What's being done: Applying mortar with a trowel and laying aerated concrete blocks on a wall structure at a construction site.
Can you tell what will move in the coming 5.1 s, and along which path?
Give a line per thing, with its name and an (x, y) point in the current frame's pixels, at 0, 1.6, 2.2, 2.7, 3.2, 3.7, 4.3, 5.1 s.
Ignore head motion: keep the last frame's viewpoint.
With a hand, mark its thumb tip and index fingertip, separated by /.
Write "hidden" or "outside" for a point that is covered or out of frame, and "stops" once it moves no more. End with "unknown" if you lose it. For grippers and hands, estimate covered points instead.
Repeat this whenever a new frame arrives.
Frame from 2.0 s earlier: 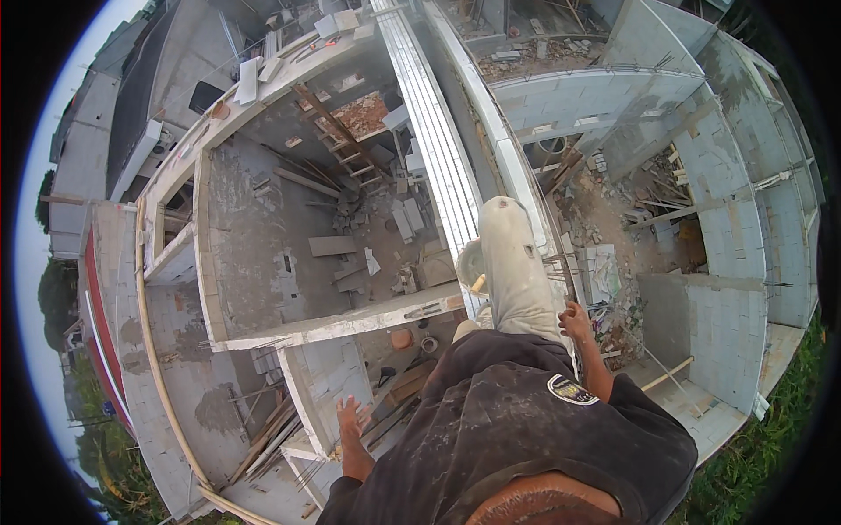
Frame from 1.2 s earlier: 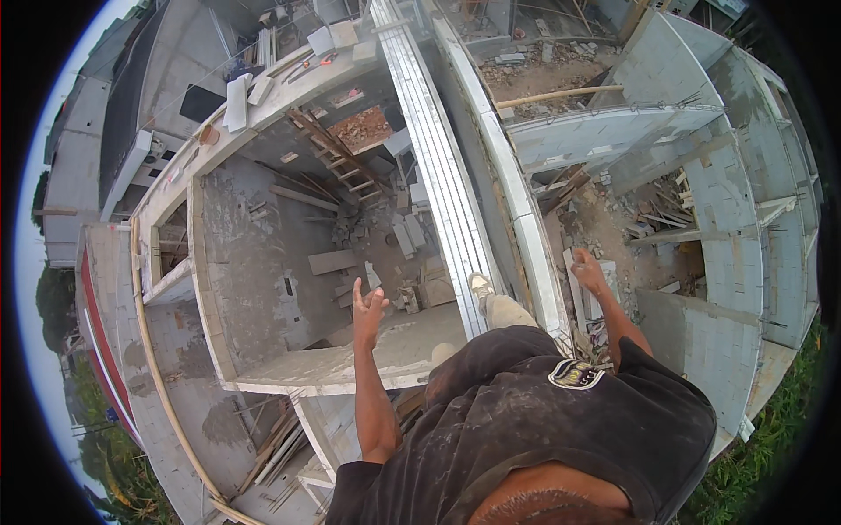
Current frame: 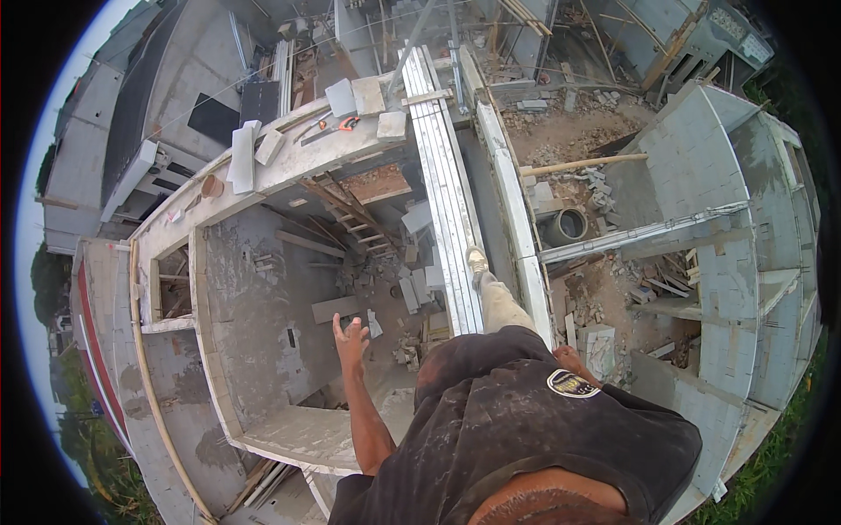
off-white aerated concrete block: (368, 96) (368, 96) (368, 96) (368, 96) (368, 96) (374, 101) (375, 96) (361, 69)
left hand: (358, 320)/(337, 317) (354, 110)/(342, 134) (356, 108)/(350, 135) (431, 64)/(440, 88) (431, 85)/(432, 103) (423, 75)/(424, 84) (425, 78)/(425, 85) (438, 69)/(442, 82)
right hand: (552, 351)/(557, 344) (448, 65)/(458, 72) (427, 41)/(433, 45) (398, 44)/(391, 47) (391, 78)/(382, 85) (370, 99)/(360, 104) (377, 93)/(365, 98) (366, 62)/(355, 66)

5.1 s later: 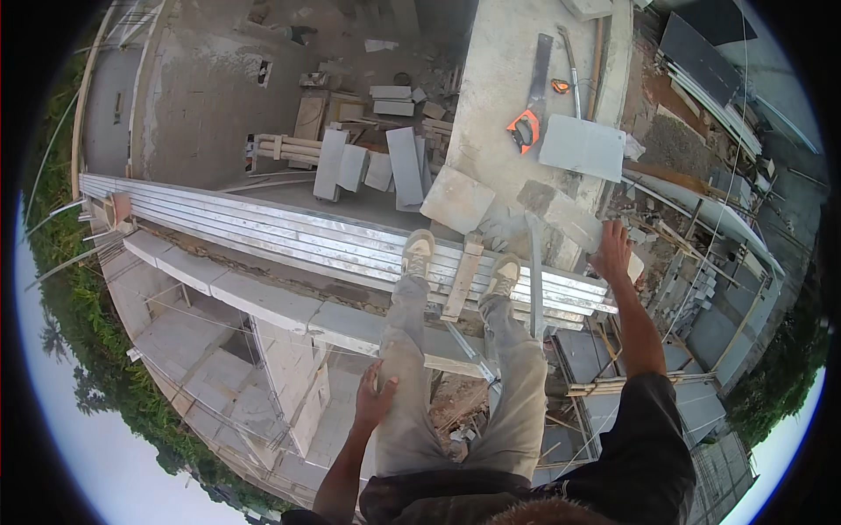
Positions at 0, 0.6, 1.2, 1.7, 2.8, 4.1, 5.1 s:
off-white aerated concrete block: (587, 234) (591, 297) (498, 240) (329, 204) (146, 186) (89, 170) (79, 178)
left hand: (393, 379)/(379, 362) (364, 438)/(350, 431) (303, 446)/(298, 453) (243, 459)/(252, 463) (164, 402)/(179, 416) (109, 333)/(119, 347) (64, 292)/(70, 304)
right hand: (596, 253)/(605, 227) (607, 334)/(630, 297) (529, 306)/(582, 257) (374, 254)/(398, 182) (152, 214)/(152, 169) (89, 185)/(88, 162) (76, 181)/(76, 163)

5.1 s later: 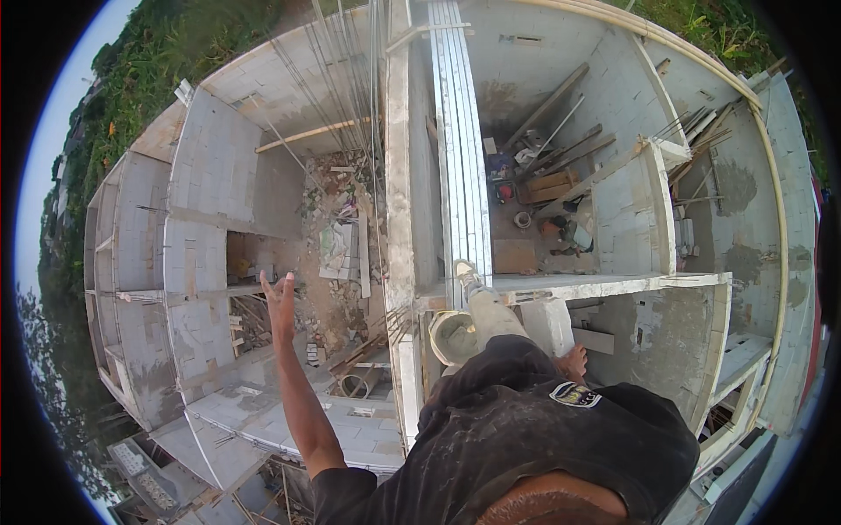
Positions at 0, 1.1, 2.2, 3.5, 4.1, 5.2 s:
off-white aerated concrete block: (548, 328) (522, 161) (416, 99) (391, 271) (400, 283) (402, 275)
left hand: (290, 277)/(262, 275) (322, 332)/(314, 355) (525, 266)/(547, 296) (467, 245)/(470, 268) (489, 239)/(493, 255) (488, 238)/(492, 253)
right hand: (551, 361)/(578, 346) (537, 175)/(549, 150) (428, 90)/(405, 81) (394, 251)/(374, 257) (402, 267)/(384, 273) (404, 240)/(388, 255)

